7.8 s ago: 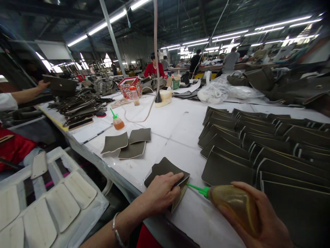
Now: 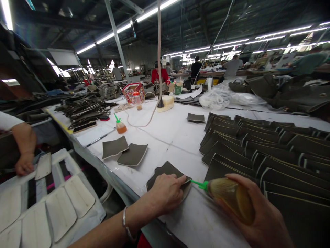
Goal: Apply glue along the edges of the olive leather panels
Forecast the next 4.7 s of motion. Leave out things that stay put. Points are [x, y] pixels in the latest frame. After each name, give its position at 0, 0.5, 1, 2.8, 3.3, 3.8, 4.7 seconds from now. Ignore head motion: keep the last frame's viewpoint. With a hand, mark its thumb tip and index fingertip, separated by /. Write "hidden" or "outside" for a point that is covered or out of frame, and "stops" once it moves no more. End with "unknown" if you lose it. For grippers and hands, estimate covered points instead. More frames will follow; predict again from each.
large amber glue bottle with green nozzle: [232, 196] [233, 198] [235, 197] [230, 217] [231, 217] [231, 217] [234, 202]
right hand: [220, 198]/[227, 179] [222, 197]/[229, 181] [226, 192]/[232, 181] [222, 212]/[227, 200] unknown

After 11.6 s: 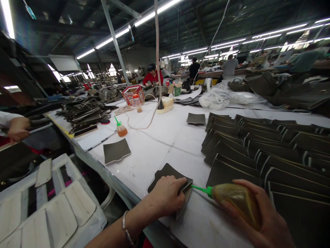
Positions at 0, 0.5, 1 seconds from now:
large amber glue bottle with green nozzle: [236, 202] [235, 195] [238, 202]

